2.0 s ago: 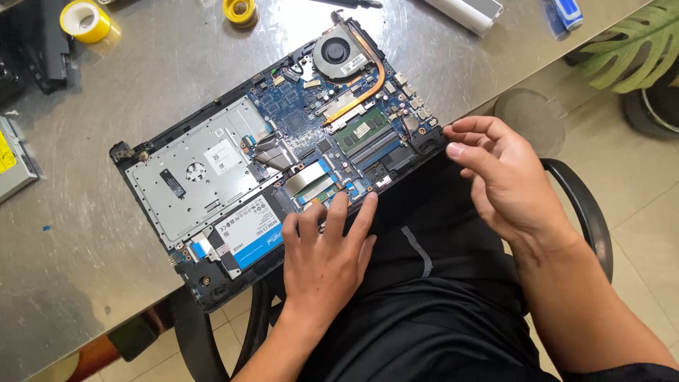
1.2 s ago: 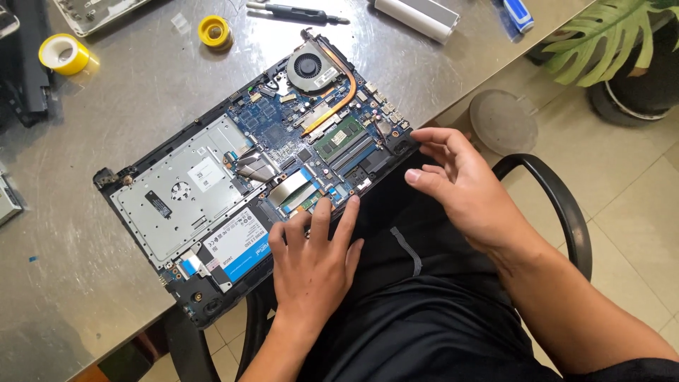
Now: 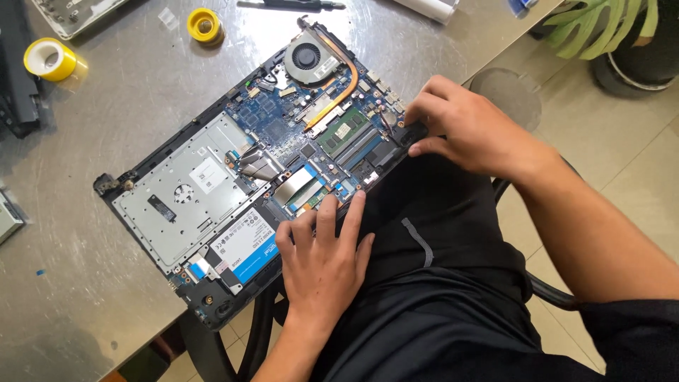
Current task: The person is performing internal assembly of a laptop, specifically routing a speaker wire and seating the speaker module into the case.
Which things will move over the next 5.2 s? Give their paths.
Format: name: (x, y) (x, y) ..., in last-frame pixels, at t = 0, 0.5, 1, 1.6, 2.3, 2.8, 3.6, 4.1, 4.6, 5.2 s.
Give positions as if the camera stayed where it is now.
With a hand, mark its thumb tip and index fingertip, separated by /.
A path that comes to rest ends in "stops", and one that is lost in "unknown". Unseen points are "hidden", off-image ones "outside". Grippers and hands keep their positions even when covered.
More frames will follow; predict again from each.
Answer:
black speaker module with wire: (413, 135) (409, 133) (406, 134) (407, 137) (403, 146) (402, 144) hidden hidden hidden hidden
right hand: (412, 154)/(410, 123) (415, 152)/(412, 121) (414, 153)/(410, 124) (418, 160)/(397, 121) (393, 141)/(398, 129) (388, 128)/(398, 125) (385, 169)/(383, 162) (389, 167)/(375, 173) (399, 169)/(377, 170) (378, 180)/(376, 174)

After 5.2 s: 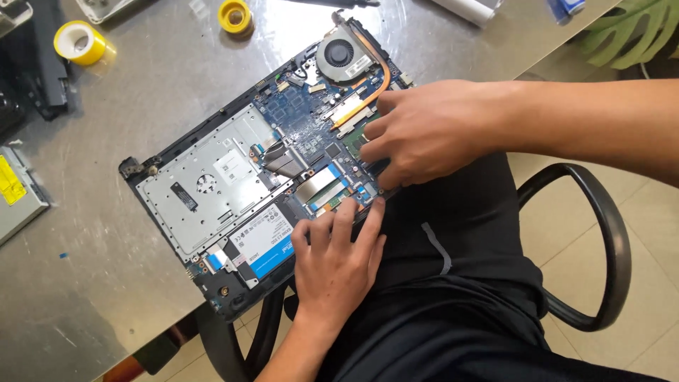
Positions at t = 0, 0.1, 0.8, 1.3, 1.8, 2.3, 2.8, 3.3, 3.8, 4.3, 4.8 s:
left hand: (378, 230)/(378, 202) (378, 230)/(378, 202) (382, 232)/(380, 198) (384, 235)/(379, 199) (382, 233)/(379, 200) (382, 232)/(378, 201) (380, 231)/(376, 201) (405, 231)/(380, 187) (390, 195)/(384, 182) (398, 185)/(393, 184) (402, 183)/(393, 187)
right hand: (401, 185)/(399, 178) (407, 180)/(397, 182) (380, 184)/(407, 183) (380, 190)/(408, 184) (414, 174)/(401, 173) (406, 186)/(403, 187) (400, 189)/(402, 186) (453, 160)/(437, 125) (453, 153)/(439, 128) (454, 151)/(439, 134) (456, 145)/(441, 135)

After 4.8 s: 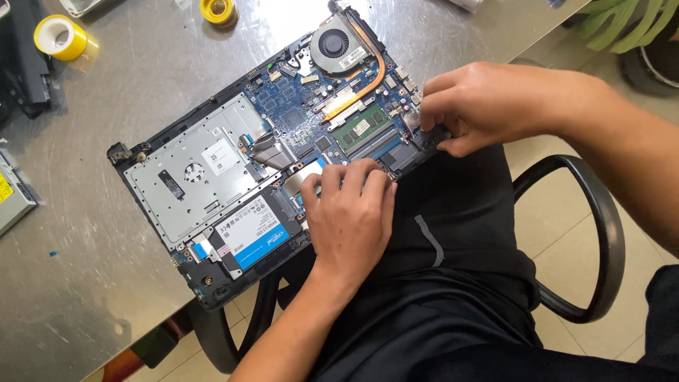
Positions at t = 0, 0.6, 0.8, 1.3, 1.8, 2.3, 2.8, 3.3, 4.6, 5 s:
open laptop with exposed motherboard: (276, 158) (276, 158) (275, 156) (275, 151) (277, 141) (280, 139) (281, 140) (282, 140) (281, 136) (278, 141)
left hand: (389, 181)/(380, 185) (386, 173)/(381, 182) (390, 173)/(384, 183) (389, 167)/(384, 184) (395, 166)/(384, 173) (387, 163)/(384, 171) (385, 159)/(385, 166) (390, 154)/(386, 165) (393, 158)/(389, 168) (393, 166)/(381, 165)
right hand: (449, 144)/(434, 133) (450, 144)/(441, 133) (450, 145)/(437, 131) (452, 144)/(438, 132) (443, 147)/(441, 126) (428, 148)/(431, 118) (426, 147)/(432, 118) (424, 134)/(438, 120) (436, 145)/(435, 120) (437, 152)/(434, 120)

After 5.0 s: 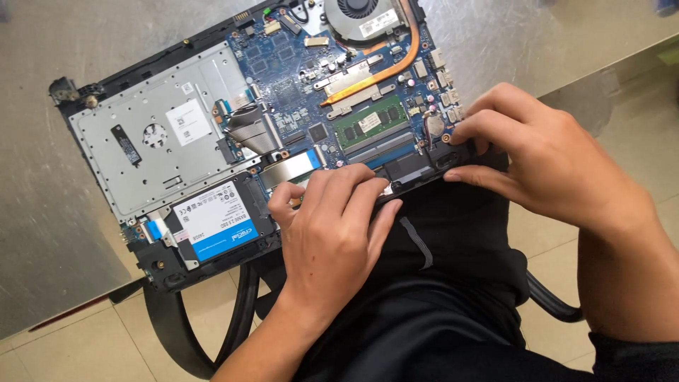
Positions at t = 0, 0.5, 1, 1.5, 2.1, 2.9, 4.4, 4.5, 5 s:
open laptop with exposed motherboard: (260, 127) (262, 132) (261, 131) (263, 133) (263, 136) (258, 148) stops
left hand: (394, 193)/(380, 189) (369, 130)/(377, 145) (368, 178)/(410, 115) (373, 178)/(414, 100) (378, 179)/(414, 98) (377, 175)/(407, 111) (379, 182)/(408, 114) stops
right hand: (453, 177)/(461, 138) (453, 179)/(458, 145) (457, 181)/(461, 144) (461, 170)/(478, 155) (427, 174)/(480, 146) (433, 162)/(476, 155) (431, 168)/(484, 142) (431, 165)/(483, 138) (432, 168)/(483, 150)

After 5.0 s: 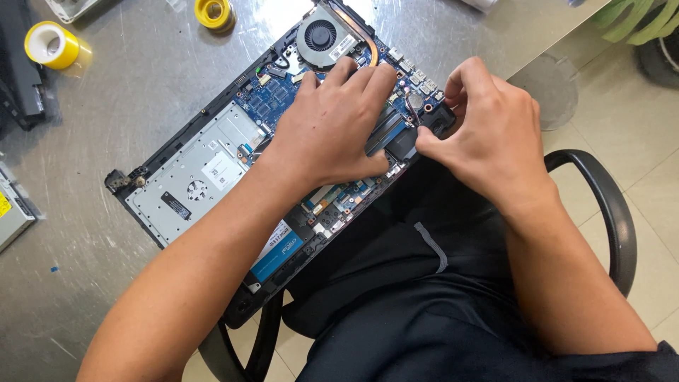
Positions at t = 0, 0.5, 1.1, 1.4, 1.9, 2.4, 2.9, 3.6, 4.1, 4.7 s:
open laptop with exposed motherboard: (282, 162) (283, 162) (281, 162) (281, 161) (280, 163) (282, 160) (283, 162) (277, 164) (279, 147) (282, 149)
black speaker module with wire: (438, 120) (439, 120) (439, 121) (438, 122) (439, 122) (435, 121) (438, 120) (431, 117) (426, 114) (432, 113)
left hand: (383, 155)/(382, 95) (384, 156)/(383, 95) (381, 158)/(385, 92) (382, 159)/(383, 94) (382, 158)/(384, 93) (380, 158)/(384, 89) (377, 159)/(377, 99) (334, 175)/(322, 156) (388, 176)/(368, 166) (394, 164)/(385, 172)
right hand: (421, 132)/(453, 100) (424, 134)/(454, 103) (422, 134)/(457, 93) (419, 133)/(455, 95) (420, 134)/(457, 94) (419, 134)/(454, 92) (423, 133)/(452, 97) (391, 148)/(410, 149) (415, 121)/(423, 113) (432, 138)/(440, 126)

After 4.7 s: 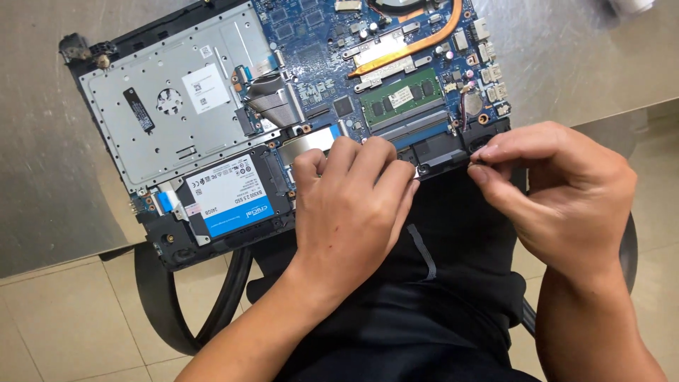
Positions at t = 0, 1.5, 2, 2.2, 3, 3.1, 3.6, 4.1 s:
left hand: (413, 177)/(398, 182) (421, 169)/(409, 178) (422, 170)/(406, 179) (421, 169)/(409, 178) (425, 172)/(414, 175) (427, 171)/(416, 172) (425, 176)/(417, 172) (424, 179)/(415, 171)
right hand: (473, 163)/(490, 156) (442, 162)/(446, 155) (437, 166)/(437, 150) (470, 155)/(481, 125) (488, 156)/(512, 124) (488, 153)/(513, 123) (490, 158)/(516, 121) (477, 157)/(512, 126)

